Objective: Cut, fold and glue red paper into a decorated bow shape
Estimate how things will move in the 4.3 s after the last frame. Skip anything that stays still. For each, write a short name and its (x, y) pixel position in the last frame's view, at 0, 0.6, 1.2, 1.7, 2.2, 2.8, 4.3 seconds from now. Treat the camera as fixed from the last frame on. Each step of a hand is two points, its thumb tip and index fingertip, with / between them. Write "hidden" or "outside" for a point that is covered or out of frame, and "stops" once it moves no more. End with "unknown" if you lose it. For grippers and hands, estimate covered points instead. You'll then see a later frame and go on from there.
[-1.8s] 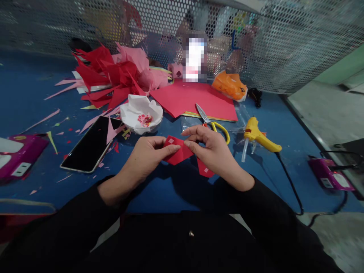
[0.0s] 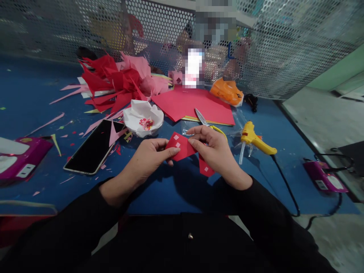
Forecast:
red paper bow with pink squares: (188, 149) (193, 140) (195, 138) (187, 135) stops
yellow hot glue gun: (254, 139) (254, 139) (258, 133) (231, 149) (197, 160) stops
left hand: (183, 149)/(179, 152) (178, 143)/(176, 146) (178, 144)/(174, 145) (177, 144)/(176, 143) (178, 144)/(177, 141) stops
right hand: (190, 140)/(187, 134) (254, 142)/(253, 131) (255, 142)/(253, 136) (226, 162)/(223, 156) (198, 170)/(200, 169) (199, 169)/(202, 171) (198, 167)/(204, 171)

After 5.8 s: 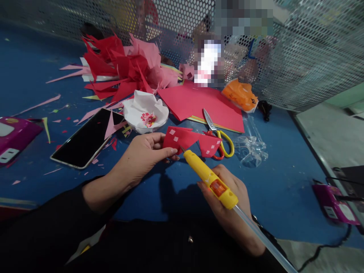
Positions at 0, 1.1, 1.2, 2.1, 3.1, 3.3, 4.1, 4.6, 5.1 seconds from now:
red paper bow with pink squares: (192, 139) (187, 139) (187, 139) (190, 130) (176, 148) (169, 149) (160, 163) (163, 171) (159, 168)
yellow hot glue gun: (210, 180) (212, 176) (219, 174) (256, 144) (259, 140) stops
white paper-lined bowl of decorations: (146, 112) (146, 112) (146, 112) (146, 112) (146, 112) (146, 112) (151, 131) (148, 130) (148, 136)
left hand: (183, 150)/(180, 141) (179, 150)/(178, 147) (180, 150)/(179, 146) (178, 144)/(173, 136) (158, 156)/(162, 147) (150, 155)/(154, 135) (145, 166)/(150, 140) (146, 171)/(155, 159) (144, 175)/(155, 151)
right hand: (201, 179)/(208, 186) (202, 177)/(209, 181) (206, 176)/(211, 177) (256, 151)/(257, 144) (255, 149)/(276, 122) (215, 132)/(211, 111) (163, 139)/(169, 145) (159, 128)/(163, 138) (143, 133)/(153, 142)

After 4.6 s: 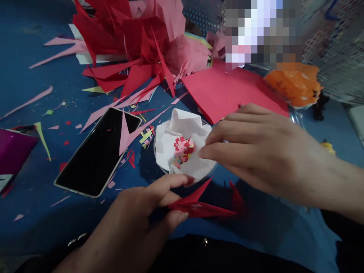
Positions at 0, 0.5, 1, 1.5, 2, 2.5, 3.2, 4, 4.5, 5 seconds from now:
red paper bow with pink squares: (208, 208) (205, 207) (205, 207) (205, 208) (212, 214) (201, 208) (194, 202) (195, 208) (196, 212) (198, 208)
left hand: (182, 205)/(190, 183) (180, 209)/(194, 179) (183, 209)/(193, 180) (182, 212)/(191, 181) (179, 216)/(203, 192) (174, 214)/(188, 169) (171, 206)/(184, 186) (165, 206)/(185, 185) (161, 211)/(187, 186) (166, 206)/(190, 180)
right hand: (213, 155)/(207, 161) (176, 151)/(186, 158) (173, 156)/(184, 158) (174, 153)/(182, 157) (180, 149)/(181, 154) (184, 152)/(183, 158) (180, 150)/(187, 155) (173, 152)/(179, 154) (180, 154)/(180, 157) (183, 147)/(178, 151)

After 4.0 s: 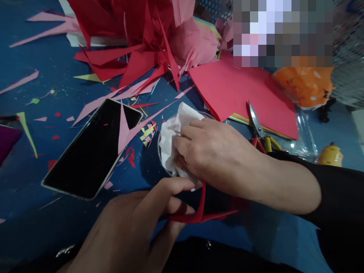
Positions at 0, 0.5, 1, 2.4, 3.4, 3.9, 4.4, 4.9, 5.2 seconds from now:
red paper bow with pink squares: (203, 215) (204, 220) (205, 214) (201, 208) (201, 208) (201, 208) (202, 211) (230, 209) (267, 224)
left hand: (169, 211)/(192, 190) (164, 217)/(194, 190) (170, 211)/(196, 183) (176, 212)/(189, 185) unknown
right hand: (178, 151)/(183, 153) (185, 154)/(185, 156) (190, 146)/(185, 151) (190, 144)/(196, 153) (190, 148)/(196, 153) (189, 148)/(197, 156) (195, 145)/(193, 152) (270, 167)/(262, 171) unknown

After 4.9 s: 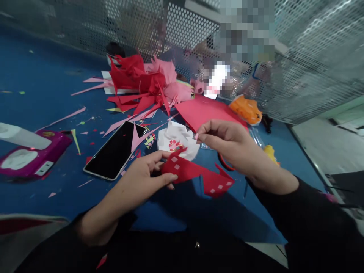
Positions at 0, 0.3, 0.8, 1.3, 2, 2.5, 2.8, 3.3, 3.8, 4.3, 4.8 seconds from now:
red paper bow with pink squares: (196, 171) (206, 166) (222, 156) (220, 156) (212, 156) (213, 156) (213, 157) (212, 157) (215, 164) (210, 166) (212, 164)
tiny pink paper square: (196, 137) (214, 159) (224, 159) (223, 160) (212, 166) (211, 166) (210, 166) (209, 168) (208, 167) hidden hidden
left hand: (180, 175)/(180, 157) (191, 171)/(187, 147) (210, 160)/(197, 146) (213, 164)/(203, 161) (209, 166)/(207, 168) (209, 167)/(208, 170) (209, 168)/(208, 171) (210, 168)/(208, 173) (211, 165)/(208, 169) (213, 168)/(206, 170) (213, 169)/(206, 169)
right hand: (197, 137)/(197, 140) (215, 158)/(215, 164) (227, 160)/(226, 163) (227, 161)/(227, 163) (217, 166)/(216, 168) (216, 166)/(216, 169) (216, 166)/(216, 171) (213, 168)/(215, 174) (221, 162)/(218, 152) stops

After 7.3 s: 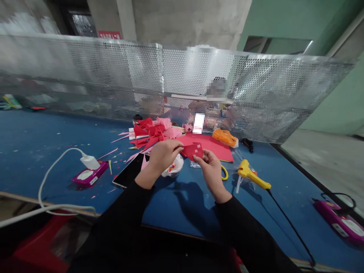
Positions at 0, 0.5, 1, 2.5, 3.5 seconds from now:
red paper bow with pink squares: (192, 150) (153, 119) hidden hidden hidden
large red paper sheet: (208, 146) (208, 146) (208, 146) (207, 167) (217, 178)
left hand: (181, 148)/(183, 145) (147, 115)/(149, 113) unknown
right hand: (194, 155)/(199, 150) (202, 192)/(200, 185) (195, 199)/(193, 195) (229, 180)/(214, 176) (221, 189)/(221, 188)

